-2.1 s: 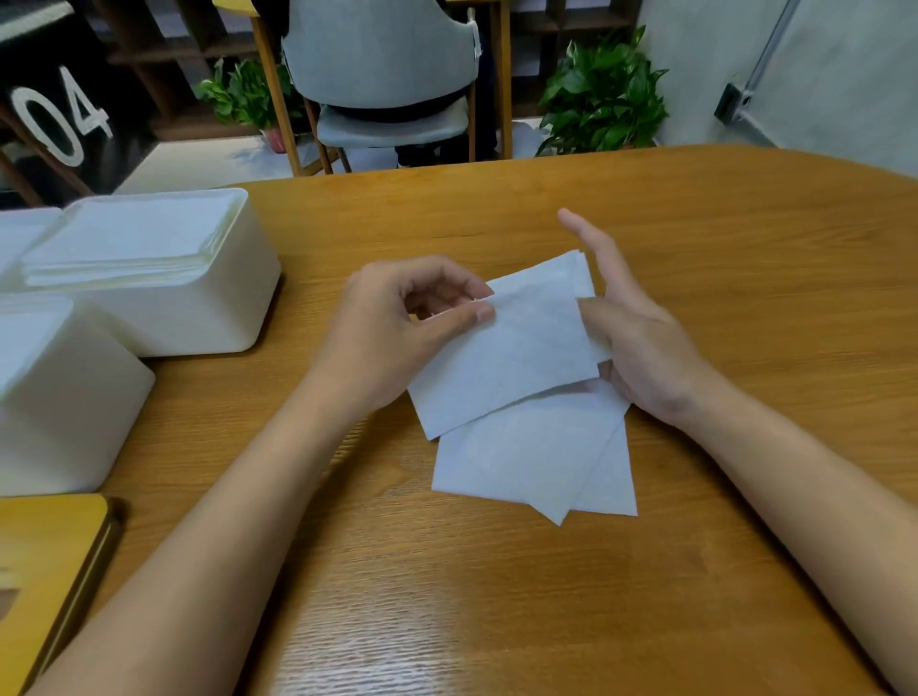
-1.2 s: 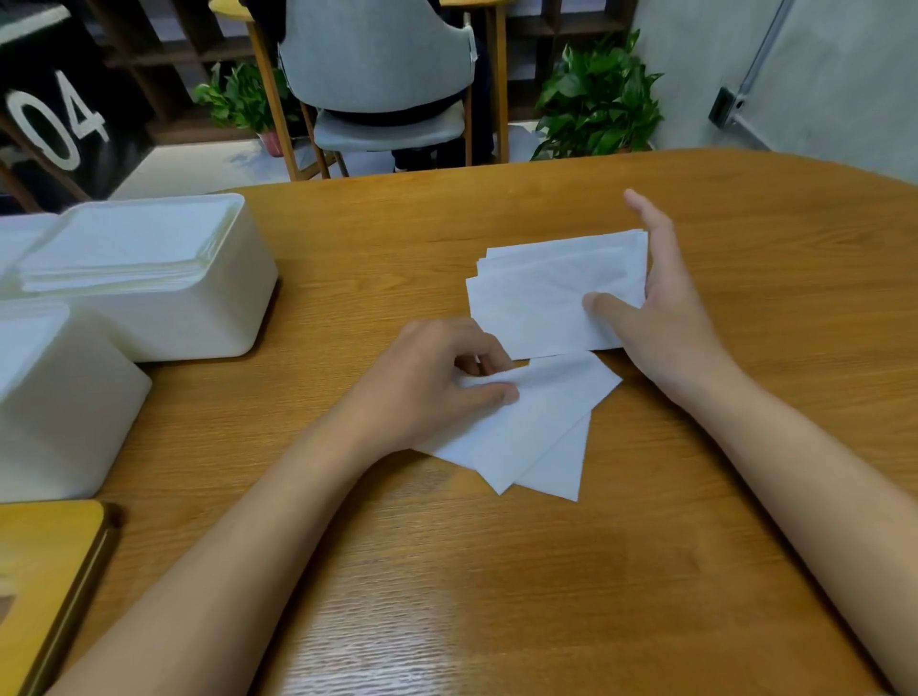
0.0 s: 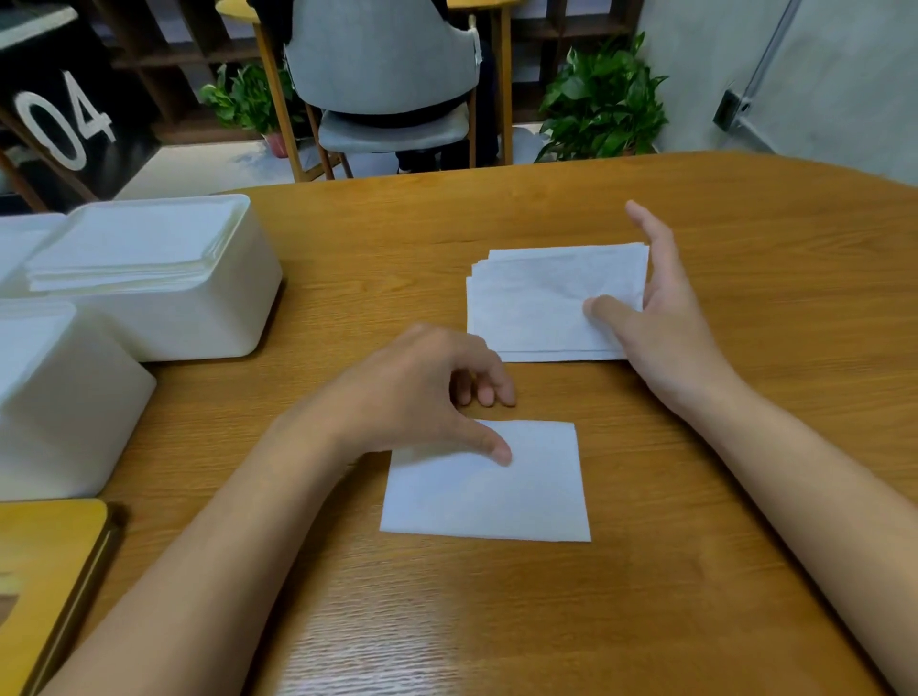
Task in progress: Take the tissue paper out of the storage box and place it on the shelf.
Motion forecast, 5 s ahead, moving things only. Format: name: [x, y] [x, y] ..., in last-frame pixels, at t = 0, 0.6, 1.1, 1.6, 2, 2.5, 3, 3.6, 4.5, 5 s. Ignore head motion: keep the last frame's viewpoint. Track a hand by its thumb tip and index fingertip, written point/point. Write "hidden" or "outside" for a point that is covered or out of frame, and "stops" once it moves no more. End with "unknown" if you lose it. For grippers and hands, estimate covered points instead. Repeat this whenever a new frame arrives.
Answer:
stack of white tissues: [555, 301] [536, 301] [507, 345] [519, 309] [526, 321] [473, 319] [96, 302] outside outside outside
white tissue sheet: [485, 484] [500, 373] hidden hidden hidden hidden hidden hidden hidden hidden
left hand: [513, 458]/[512, 405] [504, 343]/[498, 330] [487, 303]/[455, 239] [517, 333]/[455, 221] [517, 344]/[467, 228] [417, 295]/[430, 275] [51, 290]/[66, 236] outside outside outside/[1, 155]
right hand: [587, 301]/[623, 203] [583, 257]/[561, 218] [537, 337]/[555, 225] [547, 333]/[589, 206] [529, 334]/[565, 219] [524, 340]/[516, 253] [228, 314]/[195, 249] outside outside/[44, 258] [20, 215]/[33, 148]

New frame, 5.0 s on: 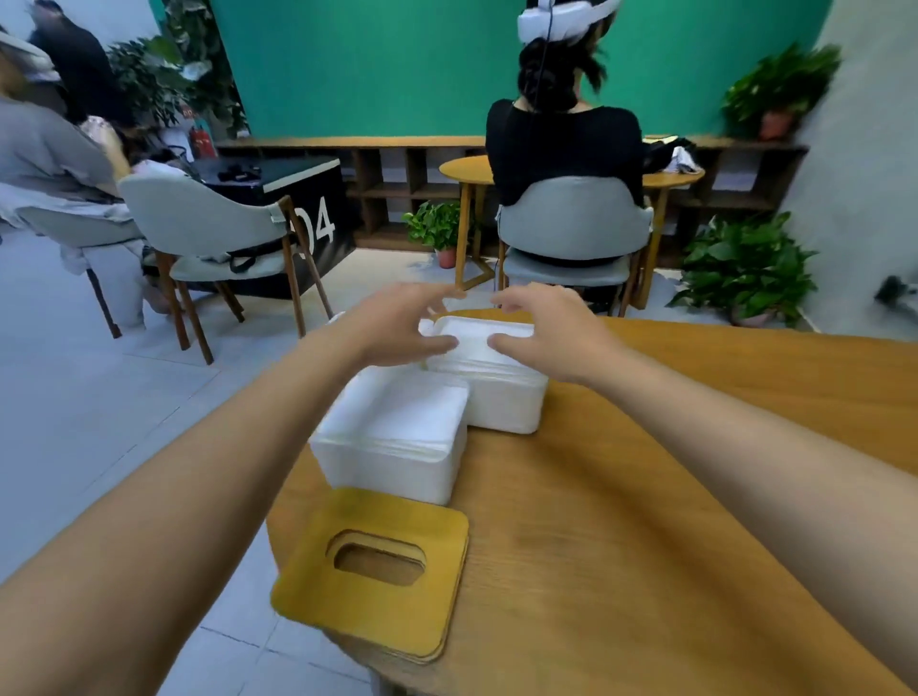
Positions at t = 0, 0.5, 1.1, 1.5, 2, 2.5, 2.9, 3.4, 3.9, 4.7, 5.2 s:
folded white tissues: hidden hidden hidden hidden hidden hidden hidden outside [435, 329] [356, 329] [368, 328]
left hand: [453, 340]/[462, 296] outside unknown
right hand: [488, 334]/[490, 297] outside unknown

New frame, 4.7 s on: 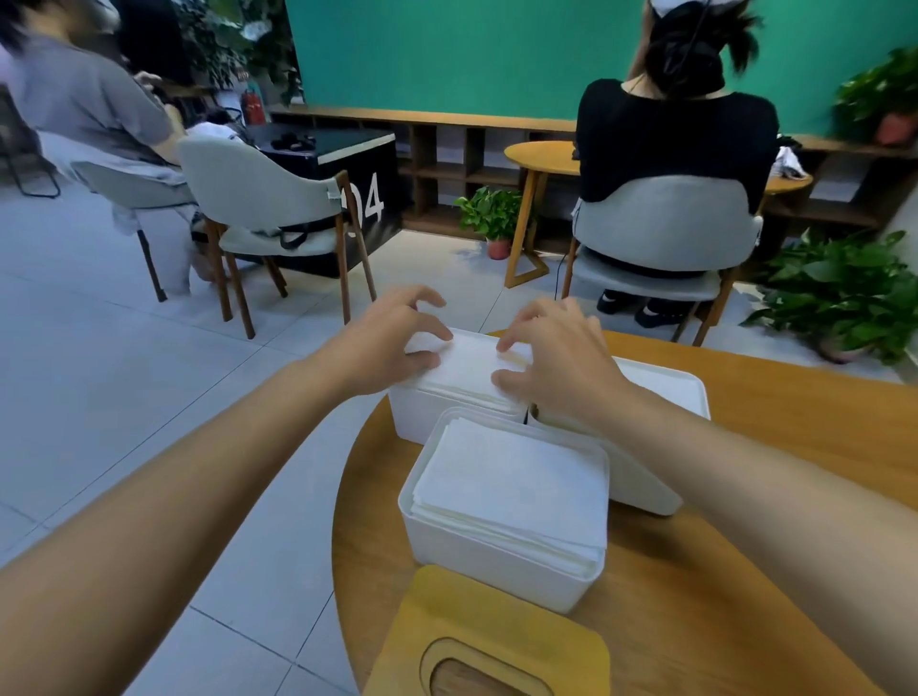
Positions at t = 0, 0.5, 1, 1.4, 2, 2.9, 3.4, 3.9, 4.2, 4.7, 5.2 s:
folded white tissues: [466, 367] [476, 371] [443, 359] stops
folded white tissues: hidden hidden hidden hidden hidden hidden hidden hidden hidden outside [646, 388]
left hand: [435, 360]/[448, 343] [454, 368]/[465, 349] outside unknown
right hand: [492, 370]/[499, 348] [497, 367]/[502, 335] outside unknown

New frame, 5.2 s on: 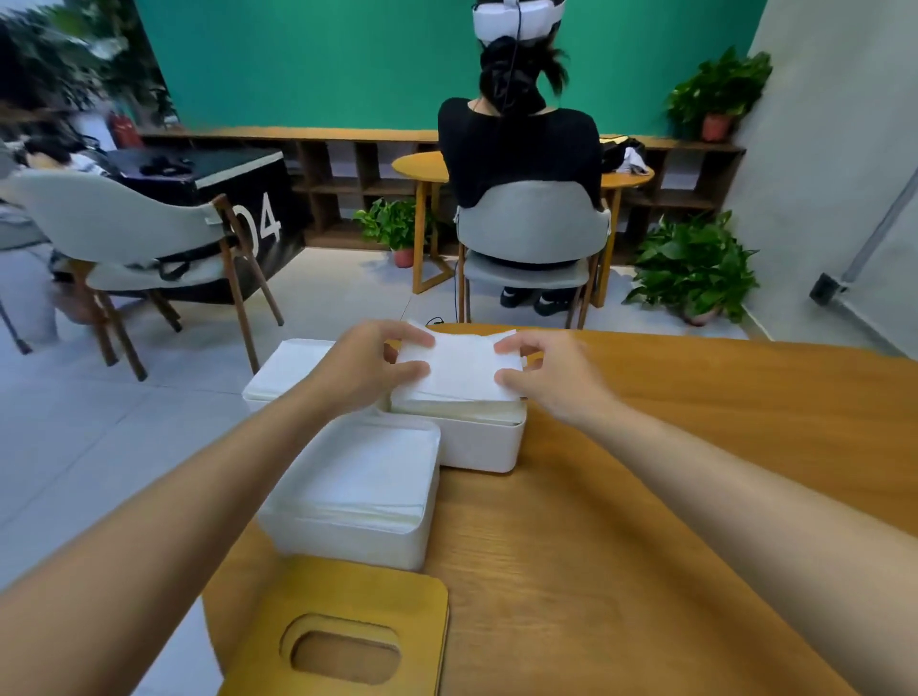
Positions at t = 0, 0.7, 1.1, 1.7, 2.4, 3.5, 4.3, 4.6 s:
left hand: [430, 364]/[434, 342] [435, 385]/[442, 368] [675, 360]/[684, 320] unknown
right hand: [499, 373]/[494, 348] [485, 394]/[487, 366] [763, 371]/[758, 326] unknown

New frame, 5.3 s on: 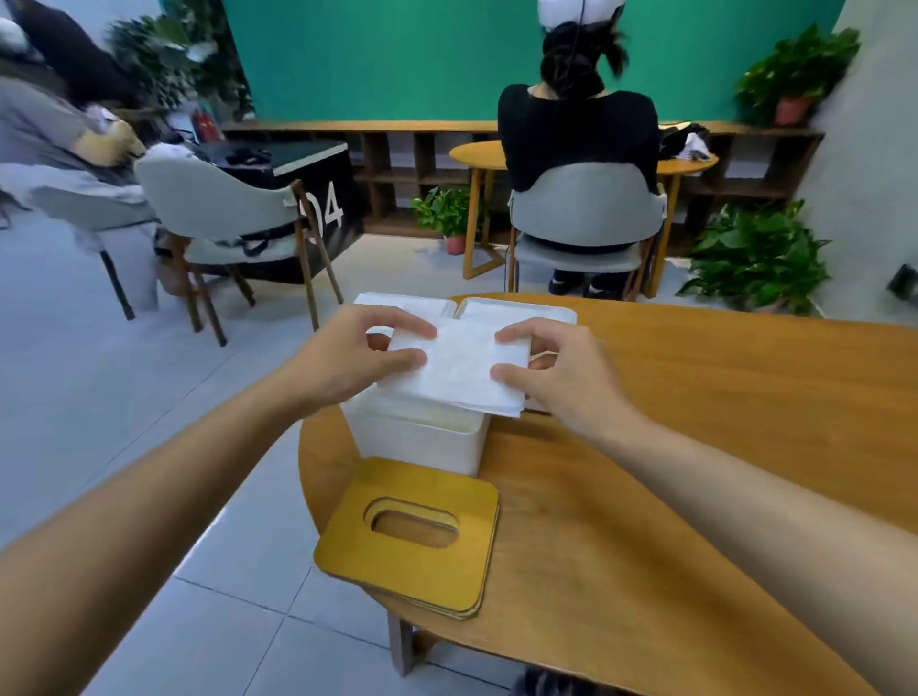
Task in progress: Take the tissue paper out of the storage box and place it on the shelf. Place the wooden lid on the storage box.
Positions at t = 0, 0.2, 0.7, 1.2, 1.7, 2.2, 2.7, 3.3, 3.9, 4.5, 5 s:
folded white tissues: [456, 364] [417, 377] [417, 389] [426, 383] stops
slotted wooden lid: [410, 527] [410, 527] [410, 527] [410, 527] [413, 509] [454, 459] [512, 328] stops
left hand: [425, 354]/[438, 336] [391, 364]/[400, 345] [398, 397]/[407, 372] [385, 396]/[391, 365] [344, 583]/[356, 504] [371, 541]/[409, 429] [467, 366]/[488, 282] [470, 352]/[480, 291] [477, 343]/[477, 300] [482, 332]/[481, 299] [410, 505]/[406, 443]
right hand: [492, 368]/[497, 340] [450, 375]/[458, 352] [436, 397]/[447, 369] [456, 399]/[465, 393] [429, 616]/[459, 525] [492, 573]/[494, 441] [542, 371]/[545, 300] [538, 359]/[537, 302] [545, 359]/[535, 306] [534, 363]/[534, 311] [487, 449]/[505, 428]

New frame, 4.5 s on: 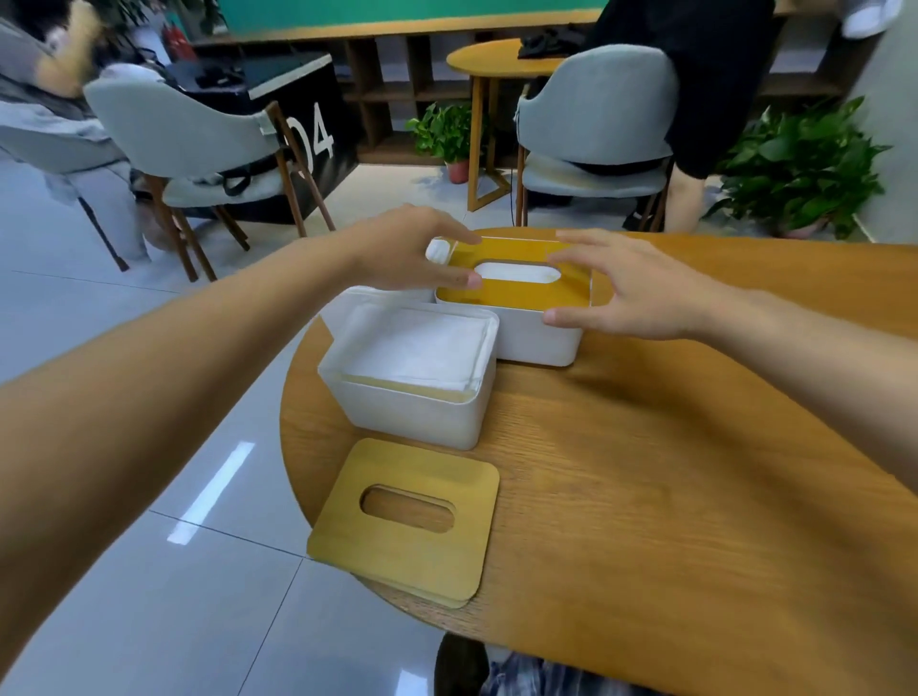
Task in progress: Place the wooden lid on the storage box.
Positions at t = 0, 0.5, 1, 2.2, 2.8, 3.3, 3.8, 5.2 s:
slotted wooden lid: [407, 512] [407, 512] [406, 506] [409, 344] stops
slotted wooden lid: hidden hidden hidden [403, 515] [403, 515] [401, 521] [395, 463] [379, 262]
left hand: [479, 281]/[479, 238] [391, 504]/[386, 425] [341, 581]/[359, 491] [354, 369]/[375, 321] [343, 549]/[332, 484] [342, 583]/[355, 502] [312, 563]/[359, 421] [334, 280]/[355, 236]
right hand: [543, 318]/[543, 251] [484, 430]/[506, 404] [432, 617]/[454, 516] [440, 400]/[437, 324] [419, 510]/[459, 465] [426, 609]/[449, 519] [435, 564]/[441, 422] [400, 286]/[406, 239]

